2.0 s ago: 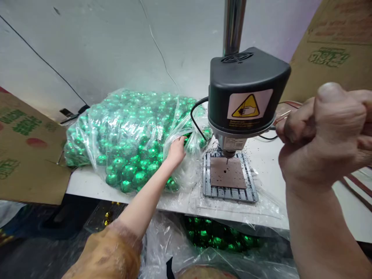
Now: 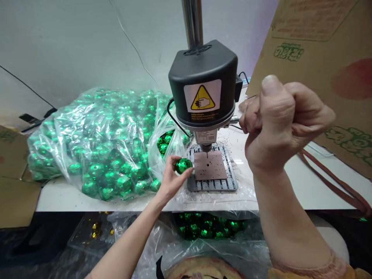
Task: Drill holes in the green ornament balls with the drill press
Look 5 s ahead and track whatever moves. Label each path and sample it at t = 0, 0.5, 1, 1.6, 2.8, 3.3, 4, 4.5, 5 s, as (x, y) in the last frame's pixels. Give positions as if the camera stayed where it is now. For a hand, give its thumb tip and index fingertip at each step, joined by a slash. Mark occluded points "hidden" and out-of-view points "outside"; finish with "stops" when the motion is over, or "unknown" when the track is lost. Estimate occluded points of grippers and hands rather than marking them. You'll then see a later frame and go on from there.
drill press feed lever: (238, 120) (238, 120) (240, 119) (240, 120) (239, 129) (237, 122) stops
green ornament ball: (184, 166) (191, 157) (202, 159) (208, 162) (209, 162) (206, 174) hidden hidden hidden
green ornament ball: hidden hidden hidden hidden hidden hidden hidden (169, 146) (196, 159)
left hand: (192, 165)/(181, 158) (189, 153)/(188, 148) (206, 160)/(201, 151) (214, 168)/(206, 155) (215, 169)/(206, 156) (214, 183)/(206, 172) (175, 164)/(179, 164) (170, 142)/(172, 139) (201, 161)/(195, 152)
right hand: (266, 81)/(267, 129) (265, 83)/(267, 130) (266, 84)/(271, 130) (263, 91)/(267, 133) (252, 145)/(265, 166) (266, 81)/(274, 130) (267, 87)/(261, 133) (264, 95)/(262, 138) (265, 94)/(268, 137)

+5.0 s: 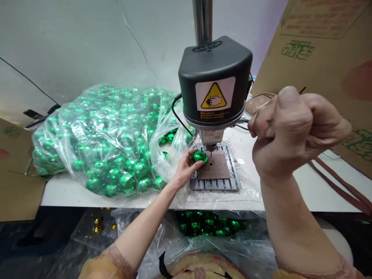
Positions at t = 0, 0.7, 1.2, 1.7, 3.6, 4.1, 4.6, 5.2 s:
green ornament ball: (199, 158) (211, 161) (211, 162) (212, 162) hidden hidden hidden hidden
green ornament ball: hidden hidden hidden hidden hidden hidden (184, 146) (206, 156)
left hand: (204, 160)/(198, 151) (217, 167)/(209, 153) (216, 168)/(210, 154) (216, 168)/(210, 154) (197, 241)/(202, 240) (177, 138)/(179, 134) (184, 139)/(186, 137) (208, 158)/(204, 148)
right hand: (281, 93)/(279, 138) (275, 96)/(284, 139) (278, 112)/(288, 149) (261, 129)/(279, 153) (280, 76)/(271, 122) (281, 78)/(276, 127) (281, 78)/(271, 128) (286, 79)/(282, 129)

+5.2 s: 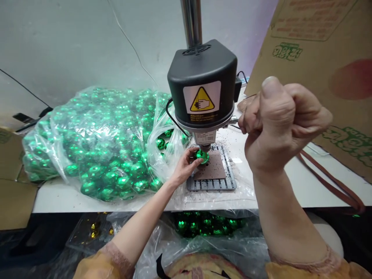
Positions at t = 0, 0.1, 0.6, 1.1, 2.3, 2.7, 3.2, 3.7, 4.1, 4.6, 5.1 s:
drill press feed lever: (237, 122) (236, 122) (236, 121) (236, 125) (237, 132) (234, 122) (232, 124) (233, 123) (233, 122) (235, 122) (237, 122)
green ornament ball: (202, 157) (202, 157) (207, 161) (208, 162) (208, 162) (204, 173) hidden hidden hidden hidden hidden
green ornament ball: hidden hidden hidden hidden hidden hidden hidden (172, 145) (175, 145) (195, 159) (202, 159)
left hand: (203, 158)/(199, 149) (204, 159)/(200, 149) (212, 168)/(205, 155) (213, 169)/(205, 155) (212, 169)/(205, 155) (211, 181)/(202, 168) (191, 235)/(201, 235) (172, 152)/(178, 143) (176, 142)/(176, 136) (199, 164)/(196, 150) (207, 166)/(202, 153)
right hand: (268, 84)/(268, 130) (266, 84)/(268, 129) (268, 85)/(271, 130) (266, 118)/(271, 150) (245, 149)/(263, 167) (263, 76)/(267, 121) (264, 83)/(261, 124) (270, 85)/(263, 127) (266, 86)/(258, 129) (266, 86)/(262, 130) (267, 89)/(270, 130)

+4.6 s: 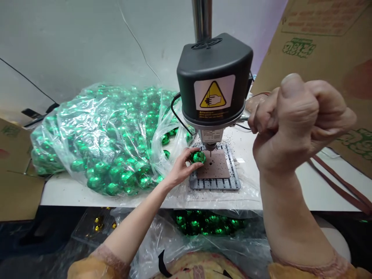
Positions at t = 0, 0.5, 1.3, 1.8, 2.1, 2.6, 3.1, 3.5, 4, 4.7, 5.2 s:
green ornament ball: (198, 157) (206, 158) (211, 161) (212, 160) (211, 161) (211, 160) (212, 160) (207, 214) hidden hidden hidden
left hand: (203, 163)/(199, 149) (210, 164)/(205, 152) (218, 166)/(208, 154) (218, 166)/(208, 154) (218, 167)/(209, 154) (218, 167)/(208, 154) (218, 167)/(209, 154) (212, 222)/(209, 206) (194, 237)/(203, 234) unknown
right hand: (284, 80)/(275, 129) (285, 84)/(284, 129) (281, 74)/(284, 127) (277, 100)/(287, 143) (276, 122)/(275, 152) (266, 137)/(277, 160) (268, 134)/(277, 159) (284, 75)/(272, 124) (285, 77)/(272, 126) (283, 83)/(275, 134) (281, 85)/(275, 133)

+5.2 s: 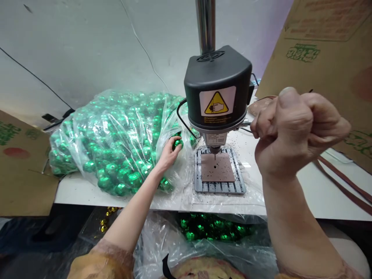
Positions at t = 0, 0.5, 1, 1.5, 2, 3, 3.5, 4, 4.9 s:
green ornament ball: (177, 144) (200, 155) (210, 160) (208, 158) (214, 163) (216, 164) (216, 164) (215, 164) hidden
left hand: (180, 144)/(181, 138) (198, 150)/(199, 145) (214, 162)/(208, 152) (213, 161)/(206, 151) (220, 169)/(213, 156) (222, 169)/(214, 156) (222, 170)/(214, 156) (222, 168)/(214, 155) (173, 159)/(181, 154)
right hand: (279, 93)/(277, 136) (282, 94)/(282, 137) (282, 93)/(281, 136) (284, 91)/(279, 135) (274, 42)/(276, 102) (278, 129)/(280, 155) (270, 142)/(278, 165) (271, 116)/(278, 149) (284, 80)/(278, 122)

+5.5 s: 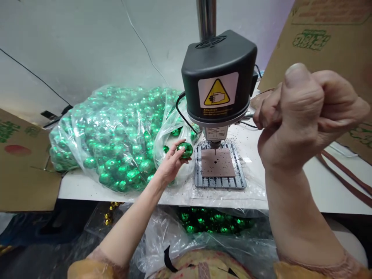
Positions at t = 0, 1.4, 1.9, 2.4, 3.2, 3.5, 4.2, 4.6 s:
drill press feed lever: (251, 115) hidden hidden (262, 115) (252, 118) stops
green ornament ball: hidden hidden hidden hidden (175, 142) (194, 149) (210, 154) (212, 154)

